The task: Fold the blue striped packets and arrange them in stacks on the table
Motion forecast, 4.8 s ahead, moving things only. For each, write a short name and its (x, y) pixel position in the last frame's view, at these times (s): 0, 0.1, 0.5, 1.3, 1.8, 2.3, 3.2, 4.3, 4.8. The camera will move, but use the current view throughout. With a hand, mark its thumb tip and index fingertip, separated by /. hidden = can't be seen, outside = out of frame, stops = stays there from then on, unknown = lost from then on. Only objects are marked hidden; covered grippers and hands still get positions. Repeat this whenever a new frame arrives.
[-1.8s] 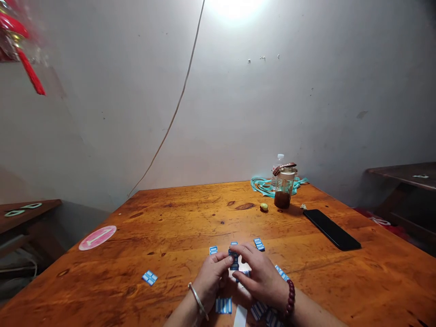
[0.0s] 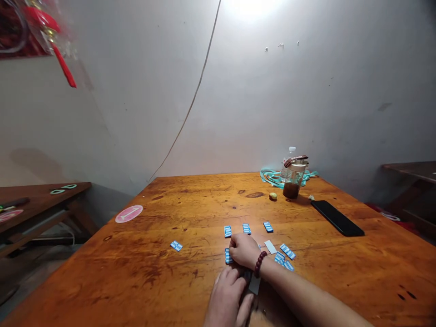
bunch of blue striped packets: hidden hidden hidden (254, 248) (254, 238) (244, 227) (238, 224) (249, 229) (246, 230)
blue striped packet: (240, 266) (240, 266) (240, 266) (240, 266) (240, 266) (240, 266) (259, 265) hidden hidden
left hand: (250, 297)/(257, 282) (250, 298)/(257, 280) (249, 297)/(256, 283) (247, 224)/(249, 227) (250, 229)/(251, 231) (244, 224)/(242, 225) (242, 223)/(241, 224) (250, 230)/(252, 231) (248, 228)/(249, 229)
right hand: (235, 248)/(232, 251) (236, 248)/(232, 250) (244, 237)/(239, 235) (263, 247)/(258, 247) (260, 239)/(257, 241) (270, 231)/(267, 229) (263, 270)/(253, 262) (270, 255)/(262, 248) (268, 254)/(264, 254)

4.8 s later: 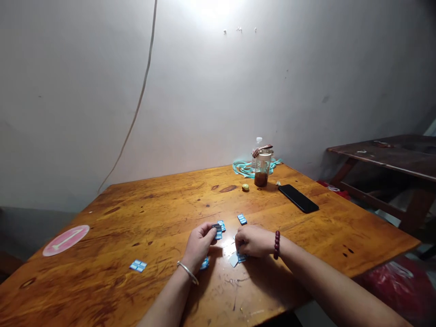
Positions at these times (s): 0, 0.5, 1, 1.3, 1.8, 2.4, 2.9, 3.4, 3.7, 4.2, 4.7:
packet with white back: (234, 260) (234, 260) (230, 255) (225, 237) hidden hidden hidden hidden hidden hidden hidden
right hand: (242, 249)/(239, 250) (227, 232)/(225, 230) (235, 255)/(232, 254) (229, 234)/(230, 242) (224, 231)/(228, 234) (231, 243)/(229, 239) (236, 246)/(237, 247) (227, 223)/(225, 230) (228, 222)/(218, 224) (226, 224)/(218, 221) (240, 238)/(237, 233)

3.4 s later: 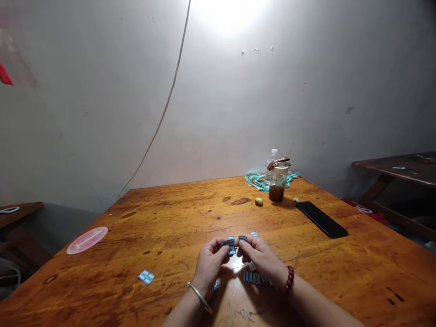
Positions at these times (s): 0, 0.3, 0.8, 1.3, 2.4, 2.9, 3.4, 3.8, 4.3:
bunch of blue striped packets: (228, 245) (232, 247) (234, 248) (225, 244) (236, 253) (235, 253) (235, 255) (233, 255) (231, 256)
left hand: (231, 244)/(230, 245) (232, 245)/(230, 246) (236, 247)/(235, 247) (226, 242)/(226, 241) (236, 248)/(238, 250) (232, 245)/(239, 251) (233, 247)/(242, 255) (233, 244)/(245, 246) (231, 244)/(237, 249)
right hand: (240, 241)/(237, 249) (241, 239)/(230, 240) (239, 242)/(229, 236) (254, 260)/(250, 253) (238, 245)/(241, 249) (239, 246)/(241, 248) (238, 249)/(238, 250) (236, 247)/(237, 251) (238, 251)/(231, 249)

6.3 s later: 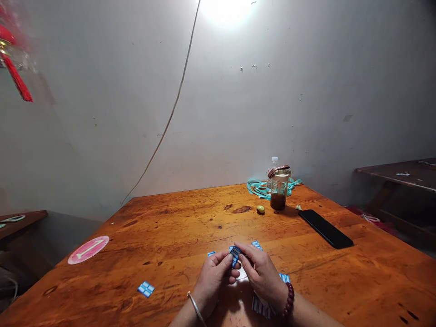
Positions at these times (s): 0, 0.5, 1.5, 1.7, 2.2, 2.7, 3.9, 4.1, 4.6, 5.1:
bunch of blue striped packets: (234, 255) (237, 258) (239, 261) (237, 260) (236, 265) (240, 261) (241, 286) stops
left hand: (234, 253)/(238, 257) (235, 255)/(241, 257) (236, 259)/(244, 263) (233, 257)/(242, 263) (239, 259)/(240, 265) (234, 254)/(236, 259) (226, 251)/(228, 251) (224, 248)/(226, 248) (226, 248)/(228, 248) (236, 258)/(238, 257)
right hand: (241, 257)/(233, 246) (239, 253)/(239, 256) (241, 254)/(241, 256) (240, 254)/(241, 256) (239, 254)/(240, 258) (244, 255)/(245, 259) (246, 273)/(241, 276) (256, 265)/(253, 270) (277, 288)/(275, 290) (295, 294)/(286, 272)

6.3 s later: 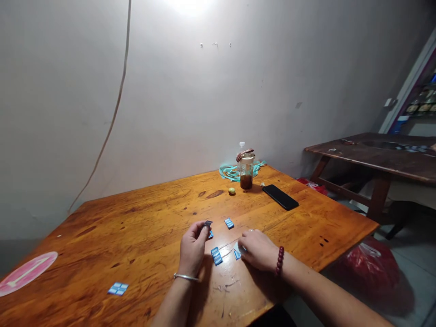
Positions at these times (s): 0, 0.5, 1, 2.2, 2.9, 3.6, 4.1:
bunch of blue striped packets: (208, 225) (211, 230) stops
right hand: (242, 253)/(242, 250) (228, 223)/(224, 227) (217, 232)/(211, 235) (215, 229)/(220, 239) (217, 224)/(219, 231) (218, 221)/(220, 227) (215, 226)/(217, 232)

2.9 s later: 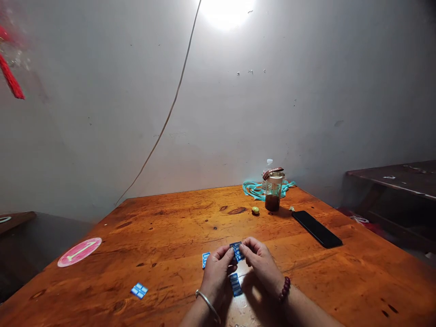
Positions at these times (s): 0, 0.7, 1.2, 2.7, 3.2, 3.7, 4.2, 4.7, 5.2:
blue striped packet: hidden hidden hidden hidden hidden (291, 295) (289, 301) (281, 301) (290, 303)
right hand: (241, 245)/(243, 252) (243, 241)/(244, 249) (238, 246)/(240, 253) (235, 252)/(240, 252) (236, 256)/(241, 255) (298, 314)/(286, 282) (296, 310)/(293, 296) (292, 307)/(276, 295) (304, 316)/(295, 303)

